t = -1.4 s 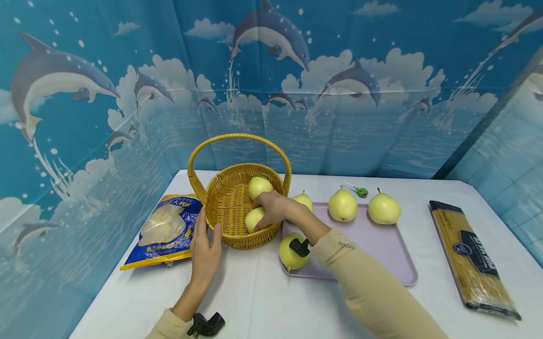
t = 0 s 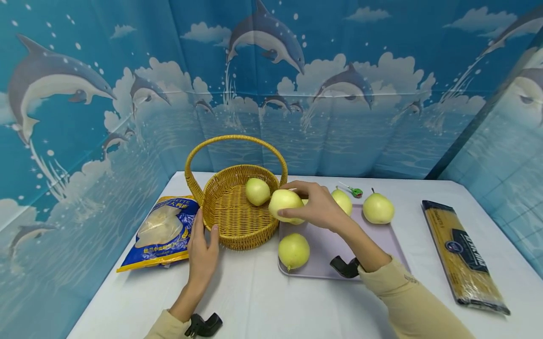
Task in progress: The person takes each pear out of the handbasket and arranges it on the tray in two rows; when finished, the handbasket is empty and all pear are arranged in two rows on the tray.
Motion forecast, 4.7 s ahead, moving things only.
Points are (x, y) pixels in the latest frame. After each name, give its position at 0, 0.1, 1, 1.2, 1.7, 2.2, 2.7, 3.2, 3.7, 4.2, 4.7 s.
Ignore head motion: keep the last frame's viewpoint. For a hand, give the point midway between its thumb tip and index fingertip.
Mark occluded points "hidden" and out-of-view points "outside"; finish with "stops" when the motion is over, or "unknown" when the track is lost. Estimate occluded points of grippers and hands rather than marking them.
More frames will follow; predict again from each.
yellow-green pear: (286, 205) (293, 208) (334, 243) (336, 247) (335, 244) (345, 246) stops
right hand: (287, 201) (295, 204) (340, 235) (342, 240) (339, 237) (349, 239) (351, 237) (354, 231) (350, 218) (314, 207) (284, 199)

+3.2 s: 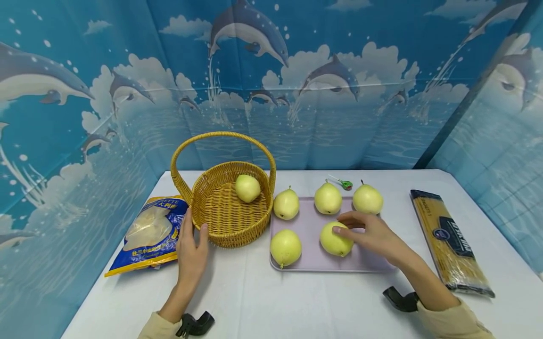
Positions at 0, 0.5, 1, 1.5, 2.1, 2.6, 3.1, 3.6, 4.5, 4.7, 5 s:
yellow-green pear: (248, 187) (248, 187) (248, 187) (248, 187) (248, 187) (245, 187) (243, 188) (239, 189) (233, 189) (235, 188) (248, 191)
left hand: (205, 215) (205, 215) (211, 215) (221, 221) (224, 223) (219, 220) unknown
right hand: (344, 224) (339, 212) (303, 201) (272, 195) (250, 169) (246, 166) (251, 176) (247, 185) (241, 184) (244, 184) (255, 187)

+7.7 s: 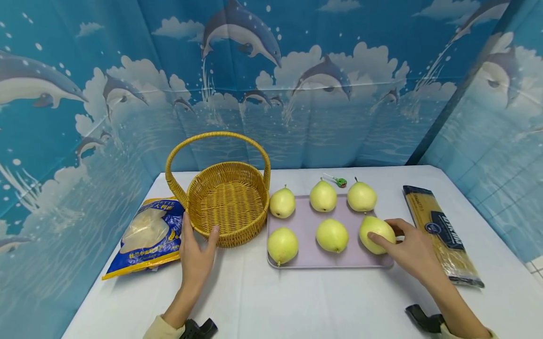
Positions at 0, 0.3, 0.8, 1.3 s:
yellow-green pear: (377, 235) (371, 235) stops
right hand: (385, 228) (383, 225) (372, 227) (372, 231)

